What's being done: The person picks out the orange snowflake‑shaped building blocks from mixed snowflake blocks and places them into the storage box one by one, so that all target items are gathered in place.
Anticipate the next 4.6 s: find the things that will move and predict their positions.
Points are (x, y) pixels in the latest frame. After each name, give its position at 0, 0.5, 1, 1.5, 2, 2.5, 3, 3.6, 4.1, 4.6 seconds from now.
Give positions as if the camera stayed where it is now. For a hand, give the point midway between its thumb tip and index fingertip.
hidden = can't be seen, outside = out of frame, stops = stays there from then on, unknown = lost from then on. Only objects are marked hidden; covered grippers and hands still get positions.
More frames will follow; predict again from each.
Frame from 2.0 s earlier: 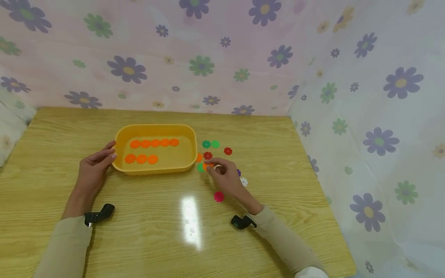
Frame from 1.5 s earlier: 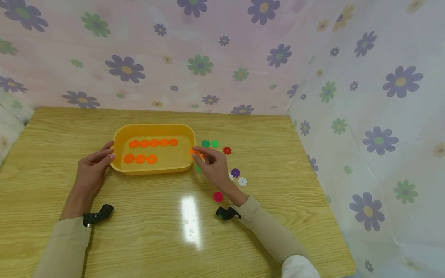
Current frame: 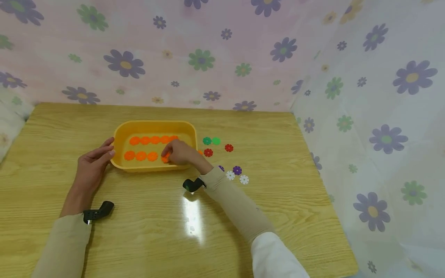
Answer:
right hand: (167, 159) (165, 160) (165, 158) (164, 158) (164, 158) (164, 158) (166, 135) (201, 144) (198, 156) (200, 156)

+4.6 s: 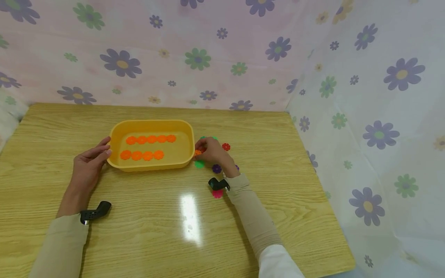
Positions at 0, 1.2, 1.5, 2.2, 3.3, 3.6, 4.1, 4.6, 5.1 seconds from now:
orange snowflake block: (197, 153) (197, 156) (197, 157) (200, 148) (175, 143) (170, 144) (167, 147) (166, 152) (169, 156)
right hand: (197, 155) (200, 154) (201, 153) (201, 146) (177, 143) (171, 142) (169, 146) (170, 151) (174, 152)

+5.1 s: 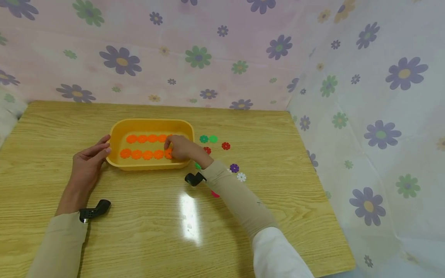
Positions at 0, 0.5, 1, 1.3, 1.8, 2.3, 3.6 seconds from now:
right hand: (174, 151) (174, 153) (176, 153) (175, 154) (173, 154) (174, 155) (176, 114)

